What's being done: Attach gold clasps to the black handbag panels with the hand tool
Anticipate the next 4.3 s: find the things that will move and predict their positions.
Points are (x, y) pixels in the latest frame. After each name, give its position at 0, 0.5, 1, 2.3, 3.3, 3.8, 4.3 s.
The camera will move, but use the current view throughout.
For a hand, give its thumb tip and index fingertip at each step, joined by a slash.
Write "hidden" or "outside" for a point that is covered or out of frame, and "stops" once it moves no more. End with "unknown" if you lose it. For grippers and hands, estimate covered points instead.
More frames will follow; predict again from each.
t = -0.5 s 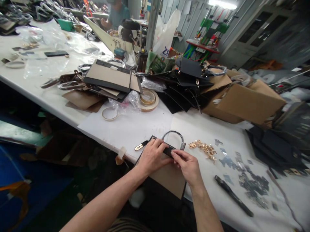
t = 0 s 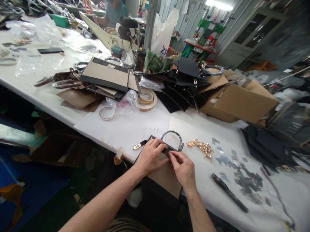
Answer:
long dark metal hand tool: (229, 192) (229, 192) (229, 192) (239, 170) (187, 144) (186, 145) (185, 151)
left hand: (167, 157)/(168, 149) (168, 156)/(168, 151) (169, 155)/(170, 151) (167, 160)/(171, 158) (166, 159)/(169, 156) (166, 159)/(168, 156) (166, 159)/(168, 153)
right hand: (170, 153)/(169, 153) (172, 154)/(170, 154) (174, 154)/(171, 152) (234, 172)/(224, 169) (190, 130)/(188, 145) (185, 134)/(185, 146) (182, 144)/(182, 155)

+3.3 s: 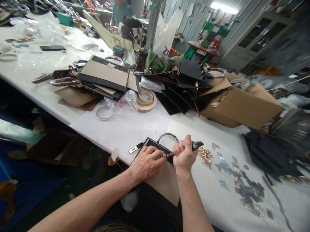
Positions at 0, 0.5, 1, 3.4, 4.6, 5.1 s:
long dark metal hand tool: (185, 150) (184, 151) (182, 157) hidden (177, 172) (188, 162)
left hand: (162, 164)/(165, 160) (163, 164)/(165, 160) (162, 163)/(165, 157) (170, 171)/(170, 154) (167, 168)/(167, 150) (168, 173)/(167, 149)
right hand: (189, 135)/(186, 150) (182, 139)/(182, 152) (179, 149)/(179, 161) unknown

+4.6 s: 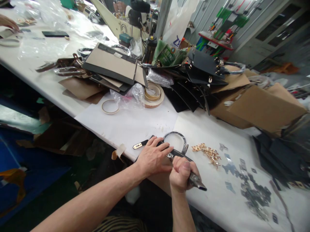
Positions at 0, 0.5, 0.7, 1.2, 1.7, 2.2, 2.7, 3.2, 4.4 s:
black handbag panel with beige lining and handle: (162, 173) (167, 180) (167, 181) (160, 178) (162, 183) (159, 187) (159, 184) (154, 184) (158, 185)
long dark metal hand tool: (188, 174) (203, 167) (202, 166) (191, 164) (198, 168) (186, 150) (183, 154) hidden (185, 160)
left hand: (174, 168)/(174, 149) (175, 173)/(174, 147) (175, 173)/(174, 148) (175, 172)/(173, 149) (175, 172)/(173, 148) (175, 172)/(173, 148) (175, 172)/(173, 150) (171, 162)/(172, 151) (175, 169)/(172, 147)
right hand: (186, 162)/(182, 173) (202, 147)/(197, 162) (202, 149)/(195, 164) (193, 148)/(187, 162) (196, 148)/(191, 162) (185, 133)/(182, 147) (175, 140)/(176, 153) unknown

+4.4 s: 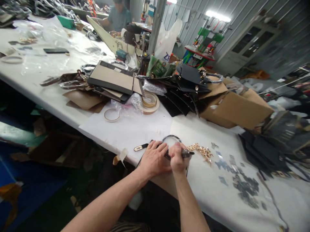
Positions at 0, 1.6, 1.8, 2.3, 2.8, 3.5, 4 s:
long dark metal hand tool: (181, 154) (229, 193) stops
small piece of whitish tape: hidden hidden hidden hidden (143, 163) (162, 188) (164, 194)
left hand: (175, 169)/(170, 149) (161, 159)/(163, 145) (122, 153)/(120, 150) unknown
right hand: (179, 144)/(177, 157) (183, 182)/(185, 172) unknown

